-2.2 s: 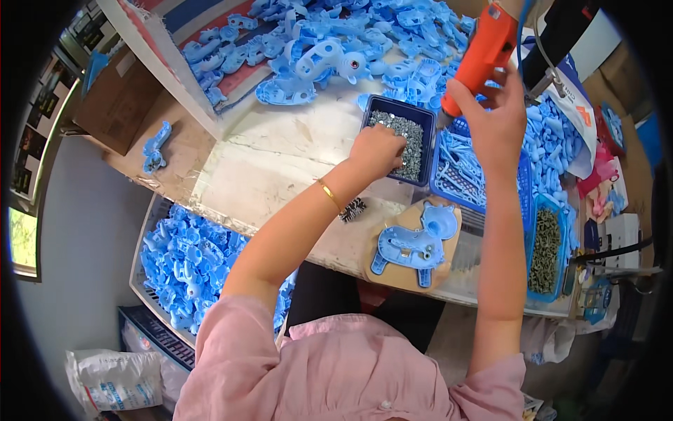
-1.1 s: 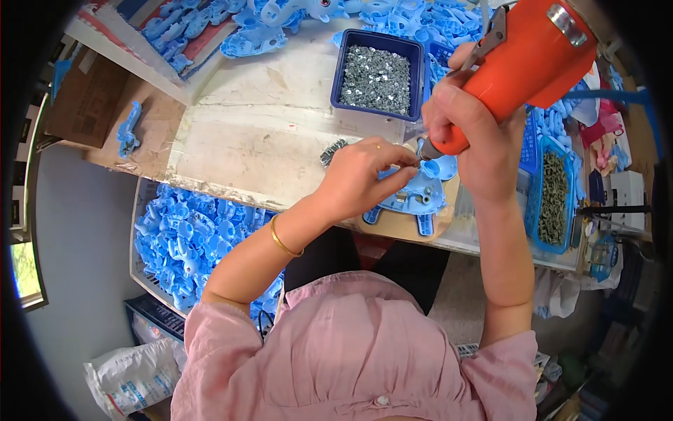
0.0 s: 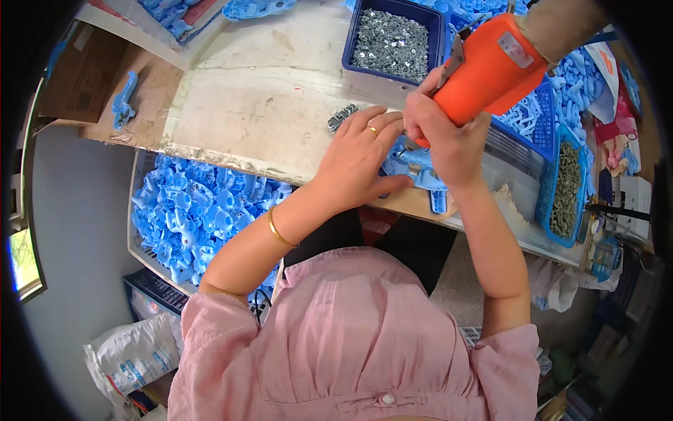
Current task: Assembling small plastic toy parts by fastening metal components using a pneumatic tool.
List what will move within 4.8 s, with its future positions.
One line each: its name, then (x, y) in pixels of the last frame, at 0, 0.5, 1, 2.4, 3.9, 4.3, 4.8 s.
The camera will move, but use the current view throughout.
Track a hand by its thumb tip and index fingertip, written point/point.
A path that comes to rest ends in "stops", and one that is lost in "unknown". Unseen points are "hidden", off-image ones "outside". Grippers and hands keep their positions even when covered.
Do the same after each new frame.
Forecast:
orange power screwdriver: (482, 78) (506, 39) outside stops
black and silver pneumatic tool: hidden hidden (564, 61) (537, 11) stops
blue toy animal body shell: (414, 167) (414, 167) (438, 166) (208, 221) hidden hidden hidden
small blue toy leg: hidden hidden hidden hidden (531, 47) (434, 168) (389, 173)
left hand: (403, 180)/(407, 123) (396, 180)/(397, 123) (419, 194)/(429, 172) (207, 251)/(195, 207) (412, 208)/(425, 197) (388, 183)/(397, 173) outside
right hand: (412, 93)/(421, 92) (467, 79)/(465, 64) unknown

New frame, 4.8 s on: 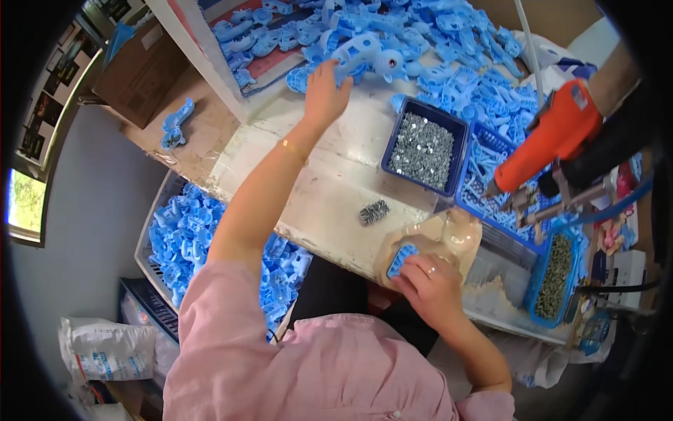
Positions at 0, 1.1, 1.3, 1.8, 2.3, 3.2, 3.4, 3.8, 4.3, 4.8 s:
blue toy animal body shell: (357, 55) (442, 239) (434, 250) stops
thin blue rod with ring end: hidden hidden hidden hidden (513, 195) (469, 250) (476, 264) (474, 268) (473, 269) (473, 275)
left hand: (352, 82)/(337, 60) (401, 268)/(420, 255) (399, 277)/(419, 246) (398, 273)/(417, 227) (409, 271)/(430, 241) (459, 253)/(464, 252) (464, 264)/(468, 262) (461, 265)/(465, 263) (460, 268)/(464, 266) (460, 274)/(464, 273)
right hand: (399, 279)/(405, 273) (428, 272)/(434, 247) (423, 279)/(422, 252) (429, 284)/(414, 264) (510, 192)/(512, 189) (539, 261)/(541, 255) (543, 261)/(545, 257) (546, 256)/(548, 255) (551, 259)/(551, 254) (561, 264)/(557, 260)

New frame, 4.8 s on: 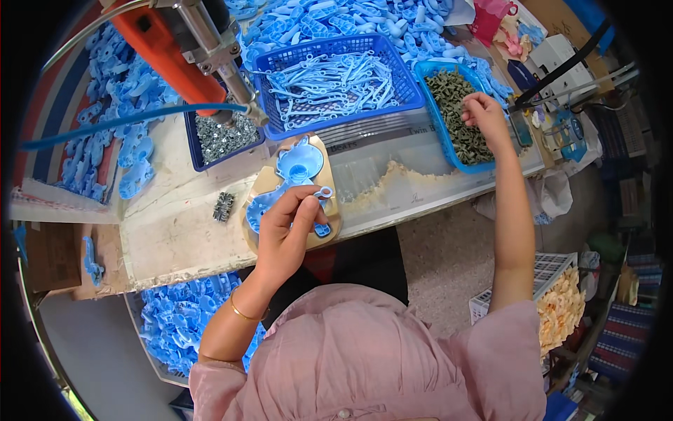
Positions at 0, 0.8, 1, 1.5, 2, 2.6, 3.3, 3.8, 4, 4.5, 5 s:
orange power screwdriver: (168, 58) (168, 58) (168, 58) (168, 58) (168, 58) (168, 58) (168, 58) (227, 25) (232, 30) (253, 58) (259, 70)
thin blue rod with ring end: (322, 194) (314, 213) (318, 218) (327, 223) (284, 204) (290, 205) (260, 214) (260, 214) (260, 214) hidden hidden
small brass-colored metal spring: (466, 104) (335, 196) (334, 196) (348, 217) (318, 197) (319, 201) (303, 202) (287, 204) stops
left hand: (313, 201)/(325, 194) (322, 210)/(311, 204) (321, 217)/(309, 209) (331, 224)/(321, 213) (280, 217)/(259, 188) (277, 214)/(270, 205) (254, 184)/(245, 180) (237, 137)/(230, 131) (233, 132)/(230, 129) (277, 193)/(268, 187) (280, 203)/(273, 198)
right hand: (466, 99)/(459, 99) (334, 190)/(329, 194) (330, 191)/(328, 195) (340, 211)/(341, 210) (318, 196)/(313, 178) (315, 199)/(310, 190) (189, 140)/(179, 75) (180, 89)/(206, 22) (192, 91)/(204, 43) (200, 143)/(195, 106) (205, 154)/(199, 119)

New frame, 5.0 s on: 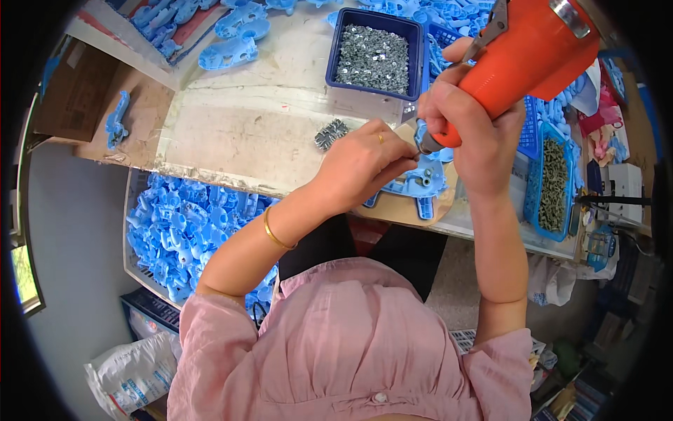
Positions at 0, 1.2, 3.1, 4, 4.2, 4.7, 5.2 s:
orange power screwdriver: (515, 65) (455, 79) outside stops
black and silver pneumatic tool: hidden hidden (552, 57) (471, 12) stops
small blue toy leg: (425, 207) (425, 207) (414, 227) hidden hidden hidden hidden
small blue toy leg: hidden hidden hidden hidden hidden (482, 179) (427, 196)
left hand: (411, 168)/(408, 159) (392, 186)/(389, 133) (393, 214)/(399, 199) (448, 204)/(458, 189) (478, 218)/(483, 208) (475, 190)/(493, 163) (425, 202)/(442, 182)
right hand: (437, 86)/(438, 48) (386, 107)/(396, 92) unknown

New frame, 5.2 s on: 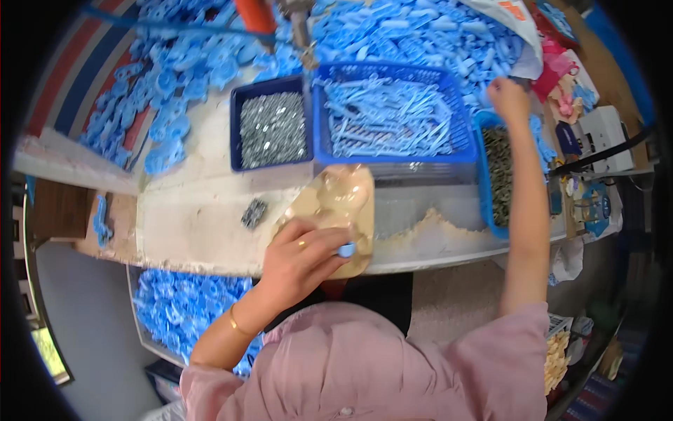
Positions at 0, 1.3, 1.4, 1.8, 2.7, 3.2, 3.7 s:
blue toy animal body shell: (166, 152) (177, 164) (209, 184) (307, 227) (320, 223) (321, 232) (321, 232)
small blue toy leg: (491, 93) (282, 264) stops
thin blue rod with ring end: hidden hidden hidden hidden hidden (395, 115) (375, 239)
left hand: (345, 256)/(350, 236) (190, 193)/(189, 182) (219, 222)/(220, 206) (306, 262)/(303, 242) (309, 254)/(302, 215) (315, 247)/(314, 216) (351, 247)/(364, 225)
right hand: (493, 89)/(497, 89) (332, 238)/(329, 231) (344, 224)/(341, 217) (327, 250)/(320, 239) (339, 240)/(324, 229) (395, 118)/(401, 115) (405, 232)/(408, 224)

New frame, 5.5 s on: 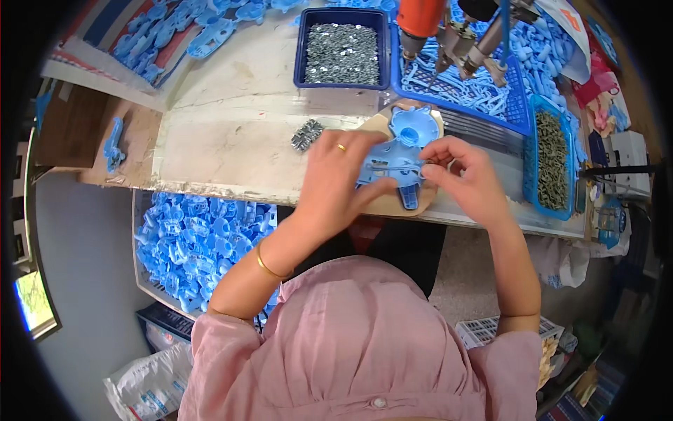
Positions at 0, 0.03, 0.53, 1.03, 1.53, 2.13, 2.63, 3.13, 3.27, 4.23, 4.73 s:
orange power screwdriver: (420, 16) (420, 16) outside outside outside outside (468, 20) (456, 44) (437, 56) (427, 57) (378, 2)
small brass-colored metal spring: (420, 164) (419, 164) (406, 165) (409, 164) (408, 166) (408, 166) (408, 166) (408, 166) (408, 166) (404, 167) (402, 167)
left hand: (386, 182)/(383, 146) (381, 180)/(378, 144) (366, 166)/(364, 153) (366, 165)/(363, 158) (338, 71)/(327, 65) (353, 78)/(348, 72) (385, 146)/(379, 134) (377, 176)/(372, 138) (370, 185)/(363, 129) (369, 187)/(361, 131) (381, 199)/(388, 173)
right hand: (420, 175)/(418, 163) (419, 173)/(418, 160) (410, 164)/(412, 151) (415, 160)/(411, 149) unknown

